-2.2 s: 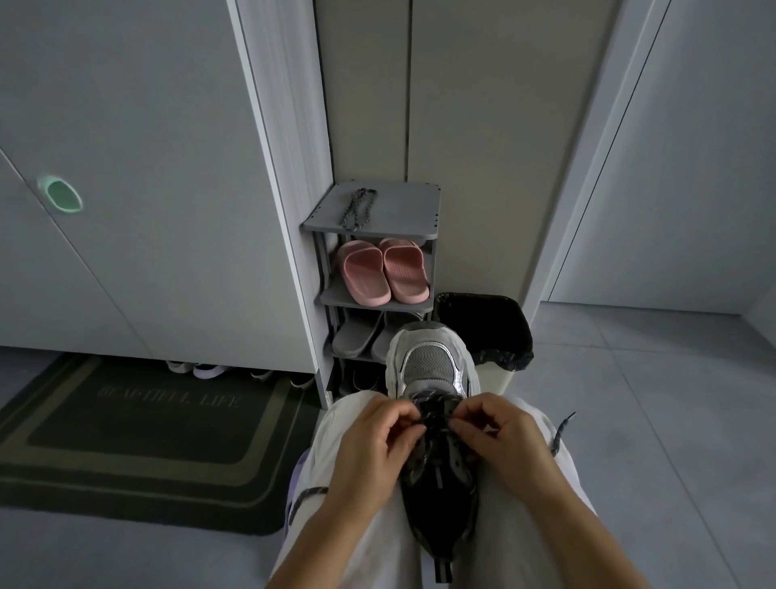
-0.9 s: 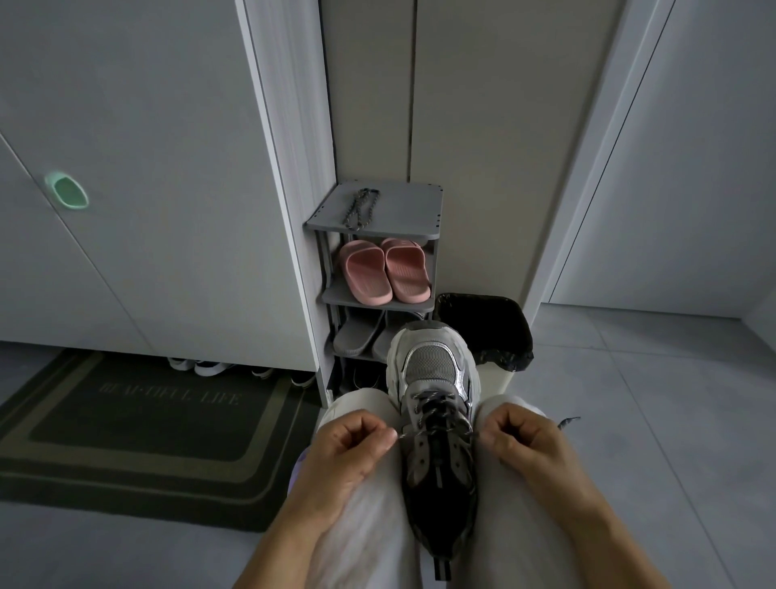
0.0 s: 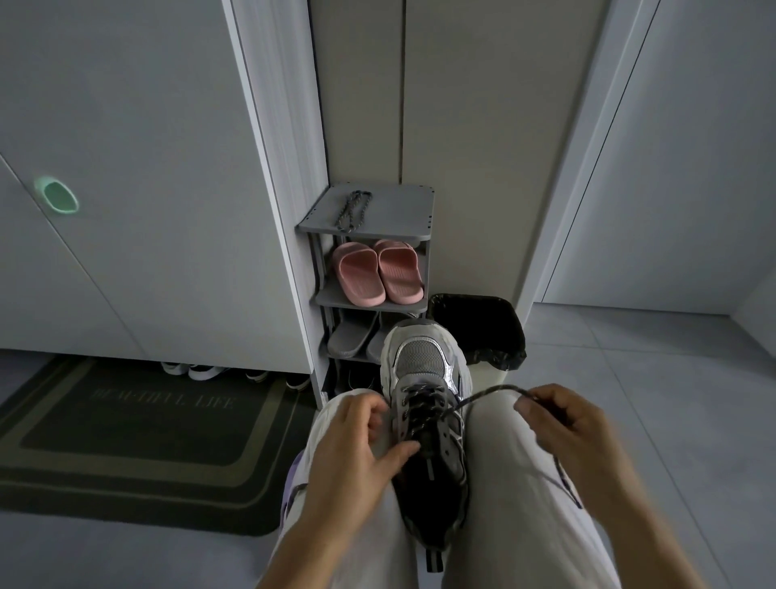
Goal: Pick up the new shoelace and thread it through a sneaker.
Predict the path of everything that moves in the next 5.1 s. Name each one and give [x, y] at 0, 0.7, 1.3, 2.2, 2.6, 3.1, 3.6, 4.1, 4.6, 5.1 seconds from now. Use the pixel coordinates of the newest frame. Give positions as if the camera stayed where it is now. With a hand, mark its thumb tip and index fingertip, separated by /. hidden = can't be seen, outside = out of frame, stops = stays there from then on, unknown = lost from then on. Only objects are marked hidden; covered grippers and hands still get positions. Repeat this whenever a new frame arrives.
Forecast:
dark speckled shoelace: [467, 401] [440, 413] [444, 405] [439, 409] [388, 428] [416, 421] [397, 439] [402, 436] [385, 420] [383, 415]
left hand: [418, 437]/[395, 418] [446, 453]/[454, 437] [439, 472]/[438, 449] [423, 456]/[417, 456] [259, 434]/[261, 431] [398, 451]/[397, 437] [368, 482]/[366, 492] [390, 435]/[387, 415] [338, 393]/[344, 409] [327, 370]/[326, 375]
right hand: [515, 404]/[516, 415] [449, 474]/[458, 458] [463, 430]/[464, 441] [477, 416]/[470, 425] [445, 439]/[448, 439] [434, 430]/[449, 412] [418, 443]/[441, 423] [450, 434]/[455, 414] [406, 434]/[405, 423] [401, 426]/[394, 434]

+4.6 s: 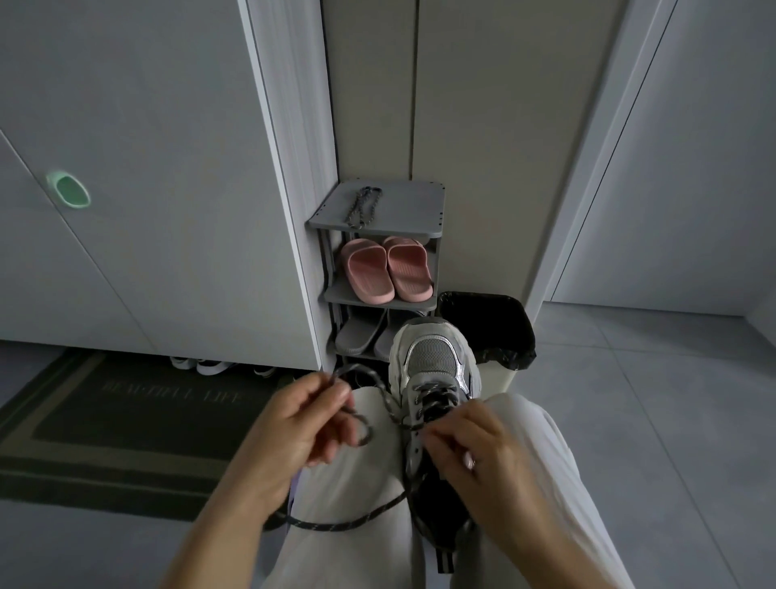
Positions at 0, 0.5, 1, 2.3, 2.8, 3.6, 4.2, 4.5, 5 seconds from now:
dark speckled shoelace: [398, 420] [395, 415] [414, 429] [431, 419] [447, 420] [452, 423] [443, 423] stops
left hand: [351, 392]/[356, 408] [338, 368]/[337, 373] [420, 461]/[431, 448] [382, 430]/[382, 420] [410, 428]/[412, 423] [412, 419]/[416, 413] [434, 503]/[421, 478] [388, 425]/[388, 435] [454, 464]/[436, 399]
right hand: [420, 434]/[418, 424] [414, 426]/[407, 434] [409, 433]/[420, 432] [507, 407]/[504, 420] [535, 416]/[539, 404] [566, 437]/[579, 446] [443, 454]/[461, 431] [462, 443]/[480, 449] [470, 444]/[476, 445]

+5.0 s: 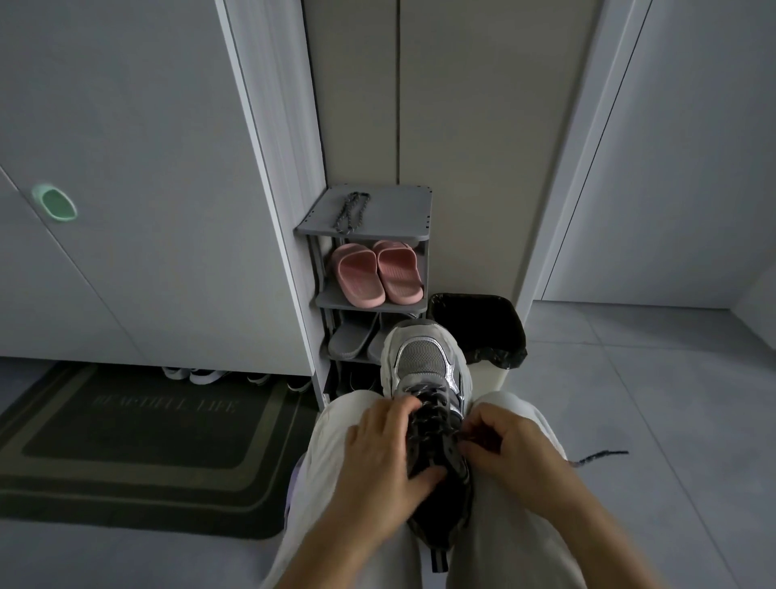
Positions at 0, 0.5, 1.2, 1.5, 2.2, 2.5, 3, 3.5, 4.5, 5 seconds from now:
dark speckled shoelace: [433, 421] [438, 417] [434, 424] [433, 421] [433, 414] [416, 431] [417, 426] [405, 438] [399, 428] [416, 417]
left hand: [444, 463]/[424, 399] [552, 533]/[534, 489] [452, 459]/[464, 484] [443, 462]/[476, 446] [434, 438]/[444, 437] [353, 445]/[358, 445] [392, 442]/[392, 426] [363, 456]/[361, 466] [299, 412]/[298, 426] [391, 439]/[398, 442]
right hand: [459, 443]/[464, 443] [487, 388]/[488, 400] [451, 457]/[450, 456] [464, 443]/[468, 447] [452, 449]/[449, 442] [482, 446]/[470, 429] [436, 424]/[449, 422] [424, 442]/[444, 428] [458, 438]/[462, 426] [418, 461]/[418, 460]

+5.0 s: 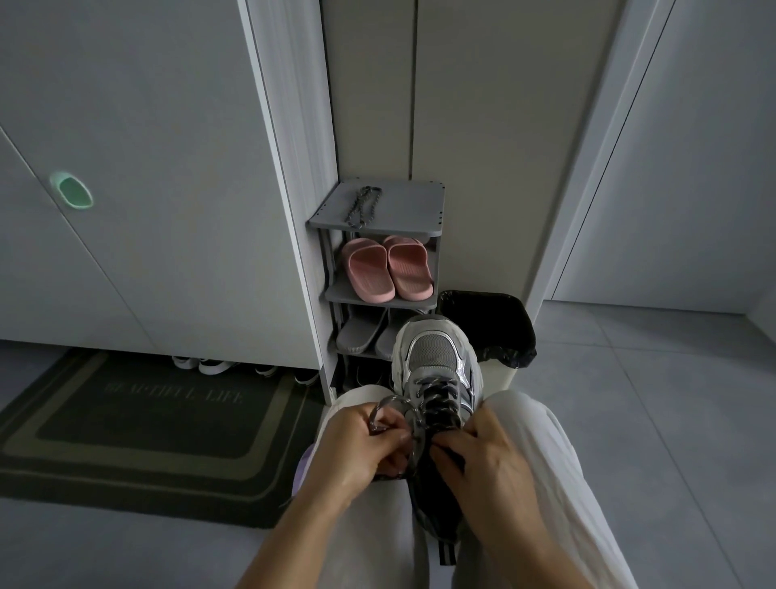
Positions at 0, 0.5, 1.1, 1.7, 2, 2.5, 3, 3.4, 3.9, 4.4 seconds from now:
grey and white sneaker: [439, 431] [438, 431] [442, 431] [442, 432] [443, 431] [443, 432] [442, 428] [442, 429] [442, 427] [441, 416]
dark speckled shoelace: [427, 413] [426, 414] [442, 422] [442, 423] [457, 436] [445, 423] [442, 417] stops
left hand: [401, 434]/[408, 438] [410, 432]/[419, 438] [402, 427]/[402, 428] [420, 431]/[423, 430] [423, 442]/[425, 438] [446, 440]/[421, 414] [426, 446]/[428, 433] [440, 471]/[445, 415] [440, 452]/[444, 433] [431, 463]/[441, 424]
right hand: [428, 457]/[428, 457] [427, 447]/[422, 434] [488, 447]/[497, 465] [459, 443]/[467, 432] [532, 458]/[541, 477] [449, 465]/[471, 442] [467, 442]/[482, 438] [465, 441]/[482, 444] [466, 442]/[483, 460] [468, 412]/[443, 405]

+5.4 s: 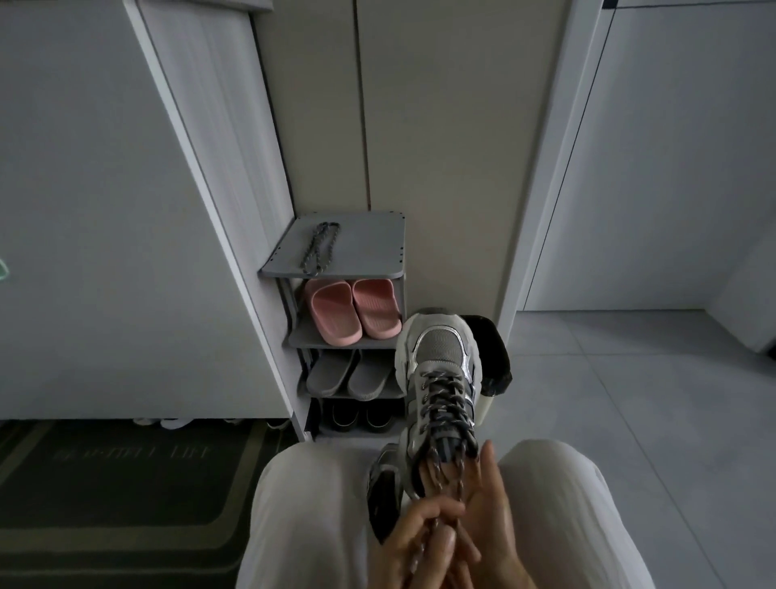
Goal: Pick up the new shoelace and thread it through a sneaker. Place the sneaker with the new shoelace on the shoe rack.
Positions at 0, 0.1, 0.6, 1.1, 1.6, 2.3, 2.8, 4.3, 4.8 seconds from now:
grey and white sneaker: [445, 408] [447, 401] [439, 383] [432, 366] [400, 339] [392, 319] [384, 240] [370, 231] [370, 231]
dark speckled shoelace: [448, 425] [452, 417] [445, 394] [440, 376] [410, 351] [393, 308] [381, 204] [370, 212] [370, 212]
dark speckled shoelace: [320, 248] [320, 248] [320, 248] [320, 248] [320, 248] [320, 248] [322, 233] [447, 413] [467, 386]

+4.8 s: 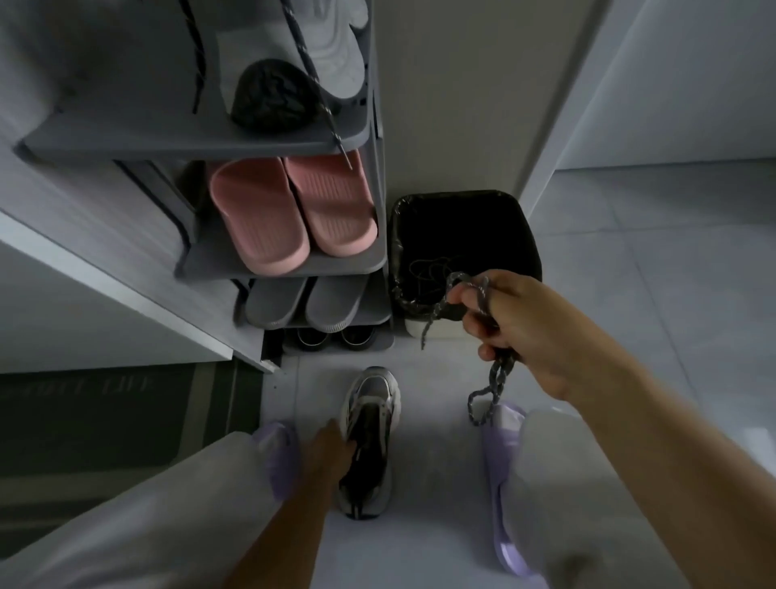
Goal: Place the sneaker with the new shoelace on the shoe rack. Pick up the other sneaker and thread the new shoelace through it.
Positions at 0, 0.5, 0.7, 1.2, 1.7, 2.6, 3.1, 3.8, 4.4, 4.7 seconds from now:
dark speckled shoelace: [491, 346] [477, 351] [466, 364] outside [470, 568] outside [432, 418] [272, 450] [299, 445] [288, 439]
grey and white sneaker: [367, 442] [366, 441] [361, 460] outside outside outside outside outside outside outside
left hand: [354, 433]/[338, 422] [342, 440]/[358, 442] [325, 443]/[340, 428] outside/[283, 533] outside/[291, 532] outside/[211, 541] [145, 490]/[152, 505] [273, 485]/[249, 522] [301, 469]/[288, 487] [293, 459]/[276, 489]
right hand: [465, 291]/[446, 303] [446, 302]/[428, 310] [422, 313]/[425, 332] [325, 516]/[366, 423] [355, 472]/[376, 451] unknown

